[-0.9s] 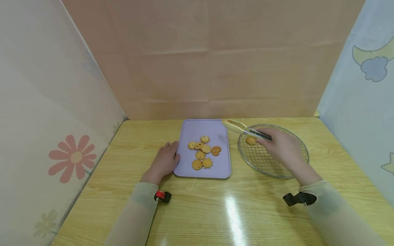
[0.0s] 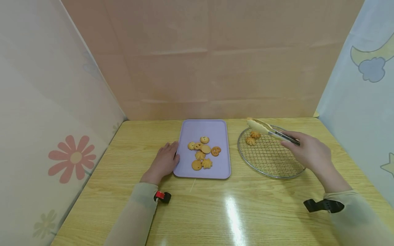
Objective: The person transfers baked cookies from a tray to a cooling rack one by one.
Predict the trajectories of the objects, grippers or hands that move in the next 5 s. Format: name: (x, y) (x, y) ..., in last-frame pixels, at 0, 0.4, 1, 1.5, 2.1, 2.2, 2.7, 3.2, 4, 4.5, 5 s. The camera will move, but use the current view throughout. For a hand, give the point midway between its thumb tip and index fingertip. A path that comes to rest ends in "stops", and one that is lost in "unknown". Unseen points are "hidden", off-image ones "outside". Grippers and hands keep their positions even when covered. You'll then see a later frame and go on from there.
yellow-tipped metal tongs: (273, 132) (281, 133) (283, 138) (284, 139) (287, 137) (288, 136) (283, 135) (270, 138) (250, 143) (239, 147) (231, 151)
flower-shaped swirl cookie: (251, 120) (260, 123) hidden hidden (267, 132) stops
right hand: (287, 137) (296, 139) (300, 143) (301, 144) (305, 142) (305, 142) (298, 142) (285, 144) (264, 149) (253, 152) (245, 155)

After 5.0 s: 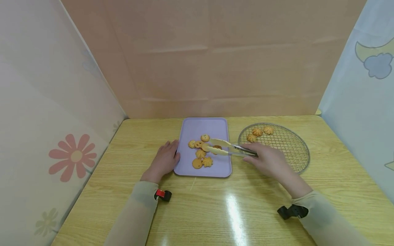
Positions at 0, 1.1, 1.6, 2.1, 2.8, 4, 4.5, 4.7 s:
yellow-tipped metal tongs: (231, 149) (225, 147) (225, 145) (228, 142) (247, 137) (275, 152) stops
plain round cookie: (206, 146) (207, 143) (207, 140) (209, 136) (224, 128) (247, 142) stops
right hand: (246, 153) (240, 152) (239, 150) (242, 148) (262, 143) (291, 155) (293, 158) (294, 158)

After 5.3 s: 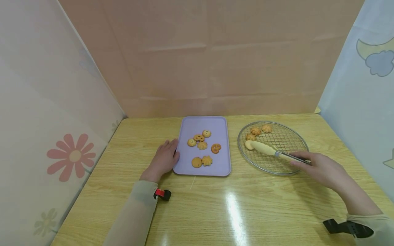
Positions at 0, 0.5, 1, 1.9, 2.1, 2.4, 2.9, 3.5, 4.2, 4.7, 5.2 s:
yellow-tipped metal tongs: (279, 154) (282, 149) (261, 143) (227, 140) (222, 140) (217, 141) (215, 140) (214, 138) (223, 143) (223, 146) (223, 146)
right hand: (296, 158) (300, 154) (276, 148) (241, 146) (236, 146) (230, 145) (227, 143) (227, 142) (235, 146) (236, 150) (235, 150)

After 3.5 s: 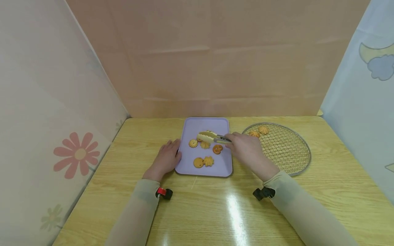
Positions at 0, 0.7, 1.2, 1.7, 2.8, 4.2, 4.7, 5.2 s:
yellow-tipped metal tongs: (216, 139) (224, 144) (225, 147) (224, 147) (245, 139) (293, 137) (297, 139) (297, 141)
flower-shaped swirl cookie: (205, 145) (205, 145) (205, 145) (206, 144) (225, 132) (272, 127) (278, 129) (278, 132)
right hand: (229, 143) (237, 147) (238, 151) (236, 152) (259, 146) (311, 145) (314, 147) (314, 149)

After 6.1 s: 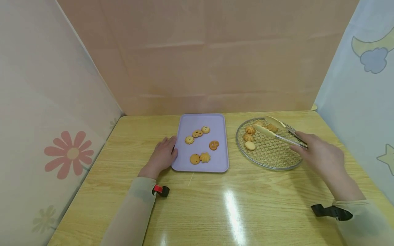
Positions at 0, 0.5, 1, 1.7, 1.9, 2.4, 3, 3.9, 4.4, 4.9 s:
yellow-tipped metal tongs: (282, 133) (259, 140) (243, 150) (229, 156) (228, 157) (227, 156) (229, 156) (260, 143) (277, 139) (286, 139)
flower-shaped swirl cookie: (205, 157) (205, 157) (205, 157) (205, 157) (205, 157) (205, 157) (206, 155) (233, 138) (250, 132) (264, 130)
right hand: (298, 140) (276, 147) (258, 155) (243, 159) (242, 159) (242, 159) (243, 158) (277, 149) (295, 146) (304, 147)

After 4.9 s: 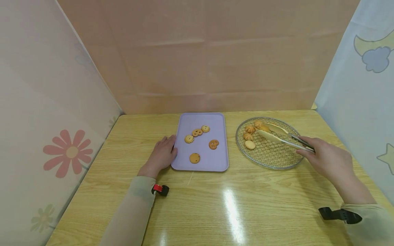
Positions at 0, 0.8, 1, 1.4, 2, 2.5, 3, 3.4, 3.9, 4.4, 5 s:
yellow-tipped metal tongs: (286, 138) (287, 141) (286, 139) (273, 135) (243, 135) (225, 134) (217, 135) (215, 134) (213, 132) (212, 130) (213, 126)
pretzel-shaped cookie: (197, 133) (197, 133) (197, 133) (197, 133) (197, 133) (197, 133) (197, 133) (197, 133) (197, 130) (198, 128) (200, 122)
right hand: (304, 146) (303, 147) (303, 146) (288, 142) (257, 140) (240, 139) (231, 138) (228, 136) (226, 134) (224, 132) (226, 129)

